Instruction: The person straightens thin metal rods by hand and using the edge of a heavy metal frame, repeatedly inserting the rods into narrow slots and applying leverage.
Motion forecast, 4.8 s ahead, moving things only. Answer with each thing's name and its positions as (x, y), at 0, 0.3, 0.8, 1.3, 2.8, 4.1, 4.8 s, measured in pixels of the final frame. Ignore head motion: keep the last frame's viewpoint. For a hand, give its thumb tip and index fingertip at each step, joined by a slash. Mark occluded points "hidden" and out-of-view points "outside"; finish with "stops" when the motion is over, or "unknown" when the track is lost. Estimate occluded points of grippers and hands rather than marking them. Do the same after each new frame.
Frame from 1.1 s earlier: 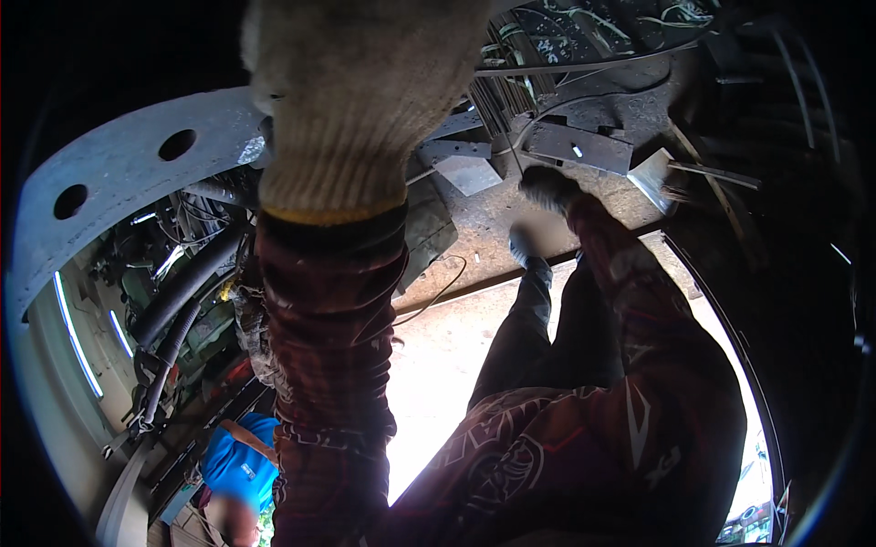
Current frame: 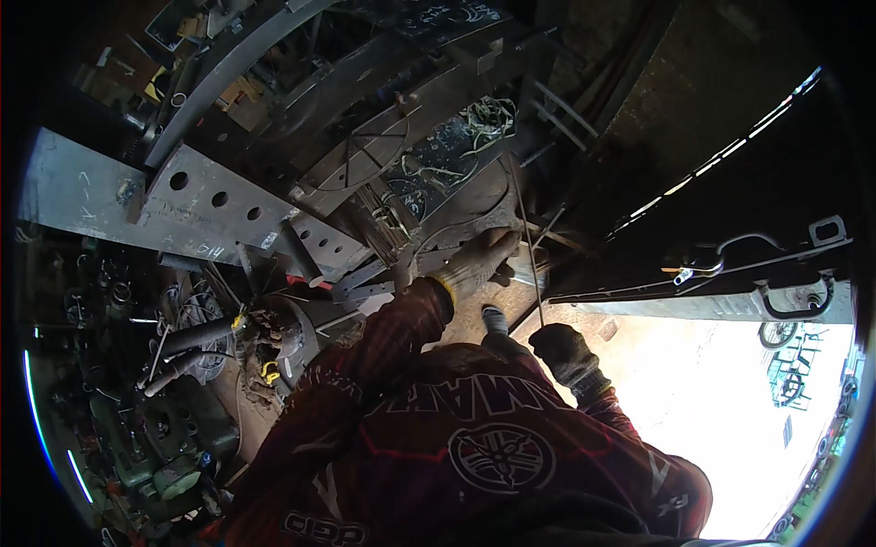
thin metal rod: (530, 246) (489, 181) hidden hidden (514, 202) (506, 187) (505, 191)
left hand: (519, 235)/(516, 238) (525, 221)/(533, 227) (482, 215)/(475, 223) (331, 132)/(320, 124) (344, 142)/(324, 140) (348, 140)/(332, 141) unknown
right hand: (534, 354)/(532, 342) (548, 328)/(542, 314) (502, 257)/(487, 233) (483, 225)/(478, 207) (519, 224)/(517, 208) (513, 213)/(508, 204) (522, 219)/(509, 207)

